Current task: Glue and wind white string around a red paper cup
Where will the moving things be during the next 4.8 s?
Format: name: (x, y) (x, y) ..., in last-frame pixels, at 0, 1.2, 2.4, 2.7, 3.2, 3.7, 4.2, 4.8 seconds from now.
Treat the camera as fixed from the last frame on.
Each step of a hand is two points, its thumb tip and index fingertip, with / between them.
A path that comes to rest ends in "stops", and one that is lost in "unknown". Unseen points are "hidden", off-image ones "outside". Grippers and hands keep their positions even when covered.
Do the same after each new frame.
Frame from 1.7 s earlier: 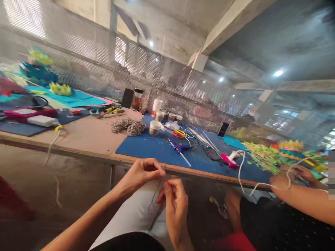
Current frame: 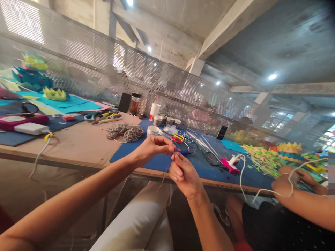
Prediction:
short grey-white string: (165, 172) (171, 156) (169, 159) stops
left hand: (174, 149)/(172, 149) (178, 130)/(175, 132) (178, 138)/(174, 141) (178, 139)/(175, 141) (179, 139)/(175, 141) (179, 139)/(175, 141) (178, 137)/(174, 138) (175, 130)/(172, 132)
right hand: (175, 155)/(173, 159) (177, 131)/(175, 136) (174, 131)/(175, 134) (175, 132)/(175, 135) (175, 133)/(175, 136) (176, 132)/(175, 136) (177, 130)/(175, 133) (172, 134)/(175, 136)

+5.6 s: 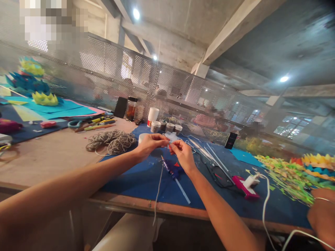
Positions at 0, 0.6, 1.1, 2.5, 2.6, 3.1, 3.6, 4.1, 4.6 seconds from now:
short grey-white string: (160, 181) (159, 181) (159, 181) (159, 180) (160, 181) (158, 181) (161, 173) stops

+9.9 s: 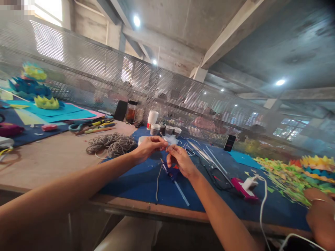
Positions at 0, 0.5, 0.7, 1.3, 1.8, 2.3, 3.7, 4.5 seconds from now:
short grey-white string: (159, 174) (158, 174) (159, 173) (159, 174) (159, 174) (157, 176) (155, 180) (155, 180)
left hand: (168, 144)/(166, 146) (169, 145)/(165, 146) (169, 145)/(166, 146) (168, 145)/(165, 146) (168, 145)/(166, 146) (164, 148)/(162, 149) (159, 156)/(159, 155) (160, 156)/(158, 156)
right hand: (169, 147)/(167, 152) (167, 147)/(168, 150) (169, 147)/(167, 151) (168, 147)/(168, 150) (168, 147)/(168, 150) (164, 149)/(163, 154) (162, 157)/(160, 159) (161, 158)/(160, 160)

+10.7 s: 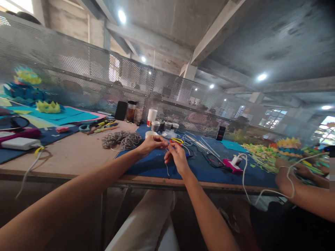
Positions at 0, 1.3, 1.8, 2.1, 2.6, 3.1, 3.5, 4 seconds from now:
short grey-white string: (166, 162) (167, 163) (167, 164) (167, 164) (164, 161) (159, 162) (165, 160) (165, 158)
left hand: (168, 144)/(167, 144) (168, 145)/(167, 145) (168, 145)/(167, 145) (168, 144)/(166, 145) (166, 139)/(164, 141) (164, 141)/(162, 144) (163, 148)/(160, 150) (165, 148)/(162, 148)
right hand: (169, 144)/(167, 148) (169, 145)/(168, 148) (170, 144)/(168, 150) (169, 144)/(167, 150) (164, 146)/(168, 140) (163, 147)/(164, 147) (170, 145)/(170, 147) (167, 153)/(166, 153)

